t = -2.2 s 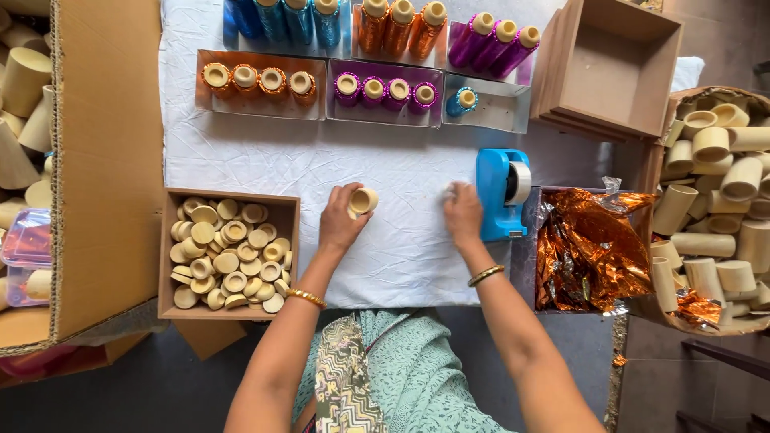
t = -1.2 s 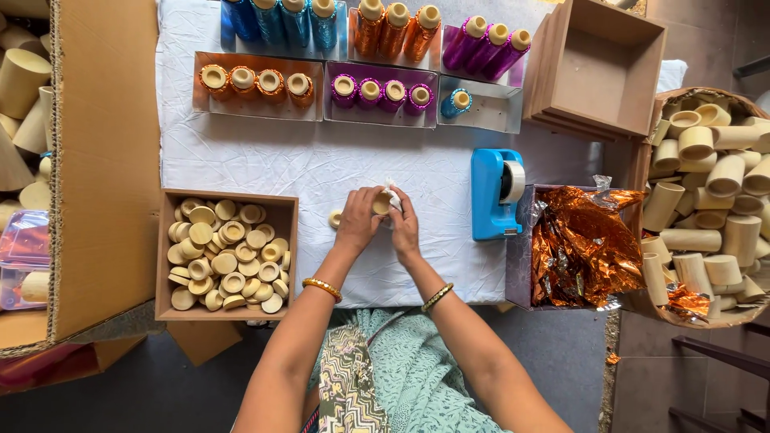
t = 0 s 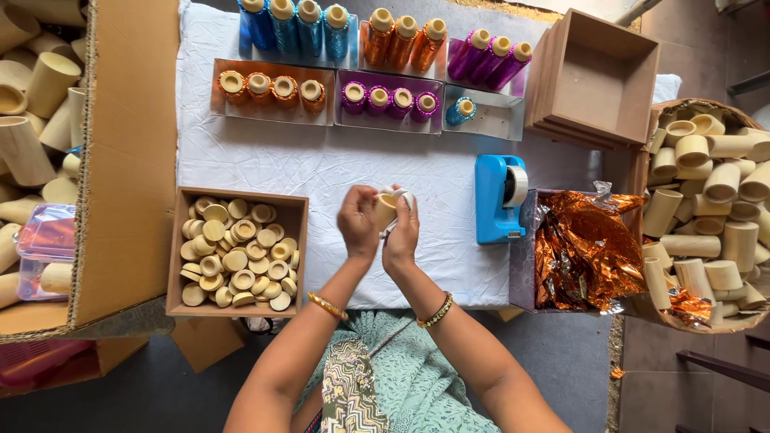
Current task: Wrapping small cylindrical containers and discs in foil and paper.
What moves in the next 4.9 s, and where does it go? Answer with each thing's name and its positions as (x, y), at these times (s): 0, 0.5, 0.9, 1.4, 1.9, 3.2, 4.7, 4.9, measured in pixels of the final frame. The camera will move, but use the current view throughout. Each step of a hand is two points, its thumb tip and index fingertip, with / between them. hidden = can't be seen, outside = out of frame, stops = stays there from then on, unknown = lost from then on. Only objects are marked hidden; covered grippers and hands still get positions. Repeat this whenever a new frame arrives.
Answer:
short wooden cylindrical container: (385, 209) (377, 217) (379, 219) (382, 222) (356, 208) (378, 206) stops
small round wooden lid: (342, 225) (342, 225) (342, 225) (342, 225) hidden hidden hidden (384, 218)
small white wiping cloth: (403, 201) (392, 201) (384, 200) (393, 198) (387, 220) (387, 237) (386, 224) (391, 250)
left hand: (371, 191)/(374, 198) (363, 190)/(371, 196) (368, 202)/(369, 192) (392, 215)/(379, 197) (326, 193)/(337, 186) (381, 216)/(370, 186) (369, 209)/(382, 199) (373, 208)/(371, 189)
right hand: (402, 200)/(391, 187) (397, 203)/(381, 189) (395, 199)/(379, 186) (403, 202)/(383, 195) (388, 228)/(391, 208) (390, 263)/(385, 238) (388, 237)/(386, 226) (390, 234)/(387, 224)

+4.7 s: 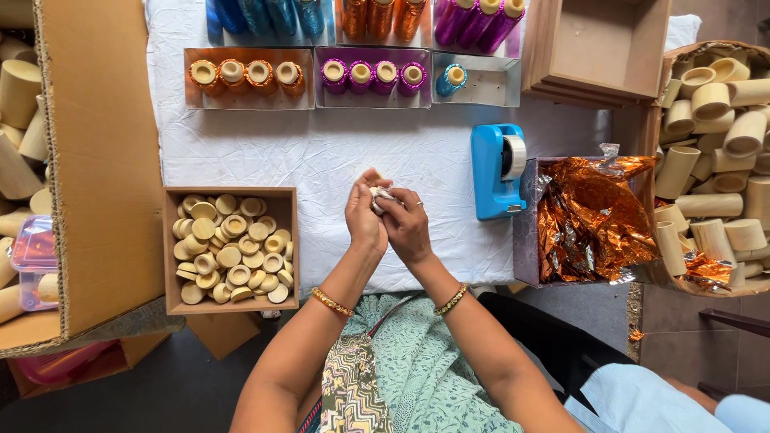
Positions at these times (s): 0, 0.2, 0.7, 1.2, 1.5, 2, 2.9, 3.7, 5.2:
small round wooden lid: hidden (377, 192) hidden hidden hidden (382, 184) (388, 176) hidden (384, 188)
small white wiping cloth: (380, 197) (388, 224) (389, 220) (395, 186) (398, 188) (395, 190) (401, 181) (400, 184) (404, 209)
left hand: (362, 183)/(376, 172) (365, 182)/(362, 161) (378, 179)/(390, 184) (395, 192)/(392, 167) (395, 192)/(390, 183) (388, 189)/(385, 174) (388, 184)/(384, 177) (388, 185)/(388, 173) (382, 189)/(383, 184)
right hand: (382, 211)/(379, 200) (386, 208)/(382, 198) (388, 202)/(384, 194) (403, 186)/(400, 171) (402, 191)/(399, 172) (398, 196)/(394, 177) (399, 187)/(400, 168) (402, 188)/(401, 170) (395, 194)/(398, 191)

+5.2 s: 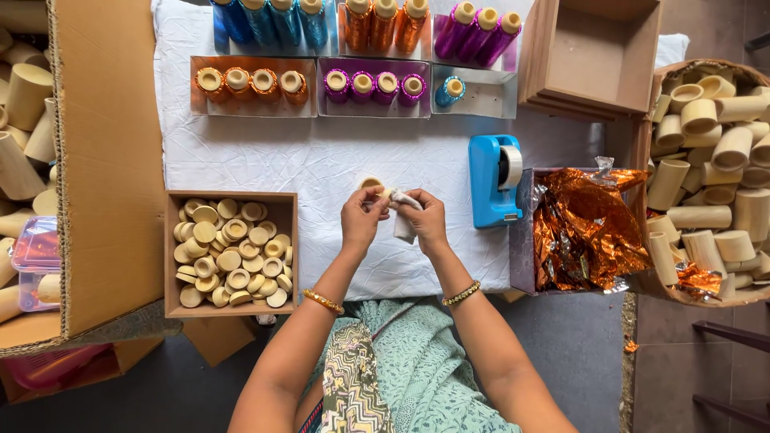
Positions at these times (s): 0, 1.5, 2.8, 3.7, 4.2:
small round wooden lid: (386, 195) (411, 184) stops
small white wiping cloth: (405, 215) (446, 183) stops
bunch of orange foil sheets: (587, 229) (587, 229) (597, 217) (595, 206) (608, 211)
left hand: (384, 196)/(385, 191) (341, 173)/(342, 163) (436, 230)/(439, 221) (433, 224)/(437, 213) (535, 222)/(591, 160)
right hand: (396, 201)/(399, 198) (657, 211)/(669, 207) (538, 232)/(554, 218) (576, 228)/(585, 228) (546, 259)/(561, 215)

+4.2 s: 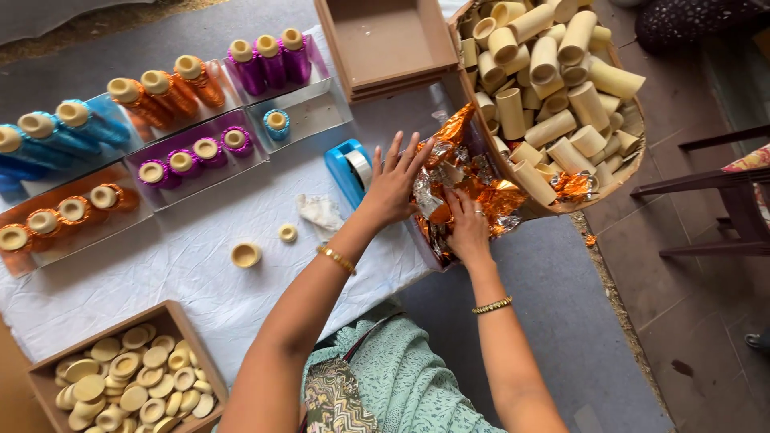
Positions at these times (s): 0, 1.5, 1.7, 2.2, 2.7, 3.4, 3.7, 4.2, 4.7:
bunch of orange foil sheets: (460, 186) (457, 178) (456, 181) (465, 185) (468, 174) (448, 199) (447, 205) (446, 221) (443, 216)
long wooden tube: hidden hidden hidden hidden hidden (425, 167) (425, 167) (417, 179) (450, 187)
left hand: (419, 213)/(430, 141) (418, 173)/(420, 150) (420, 173)/(419, 149) (421, 184)/(441, 163) (422, 170)/(439, 146) (424, 257)/(431, 235) (427, 247)/(452, 215) (424, 241)/(441, 225) (420, 214)/(427, 206)
right hand: (455, 233)/(448, 189) (412, 262)/(416, 224) (466, 206)/(470, 202) (424, 245)/(421, 219) (440, 216)/(448, 200) (427, 251)/(430, 212) (434, 263)/(440, 247) (416, 193)/(425, 171) (438, 211)/(454, 178)

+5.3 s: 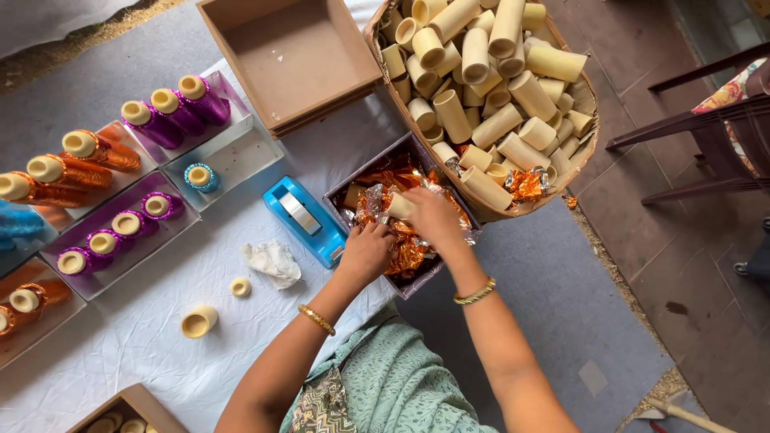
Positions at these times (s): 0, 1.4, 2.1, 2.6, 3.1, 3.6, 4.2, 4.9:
small crumpled orange foil piece: (529, 183) (503, 130) (525, 171) (534, 160) (511, 178) (484, 199) stops
left hand: (394, 254)/(393, 241) (382, 256)/(390, 243) (375, 260)/(383, 240) (375, 261)/(384, 240) (374, 263)/(381, 243) (335, 300)/(335, 294) outside outside
right hand: (407, 212)/(408, 189) (511, 117)/(515, 112) (535, 164)/(540, 153) (545, 165)/(555, 159) (521, 187)/(519, 172) (512, 122)/(511, 108) (285, 320)/(268, 312) (290, 304)/(262, 297)

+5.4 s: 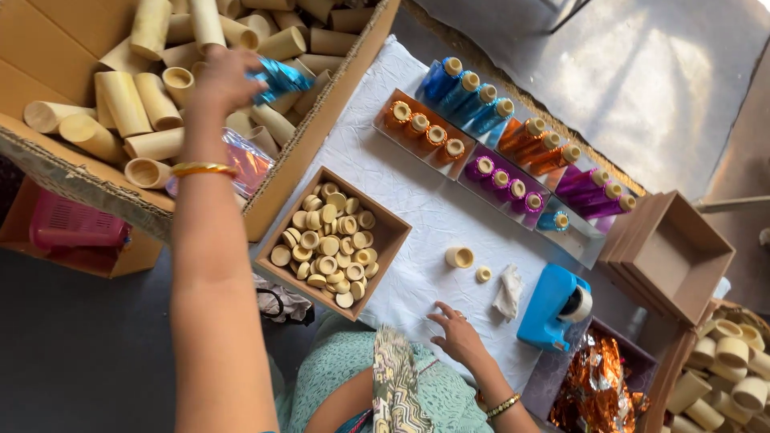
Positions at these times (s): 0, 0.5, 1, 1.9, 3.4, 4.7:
blue foil sheet with silver back: (279, 79) (454, 220) (501, 302) (502, 313) (463, 291) (430, 274)
left hand: (262, 89)/(260, 64) (400, 192)/(406, 186) (462, 274)/(496, 269) (460, 271)/(464, 269) (427, 257)/(418, 258) (406, 301)/(419, 303)
right hand: (434, 344)/(429, 319) (450, 277)/(467, 244) (484, 293)/(501, 270) (492, 306)/(503, 290) (472, 313)/(494, 288) (447, 265)/(466, 246)

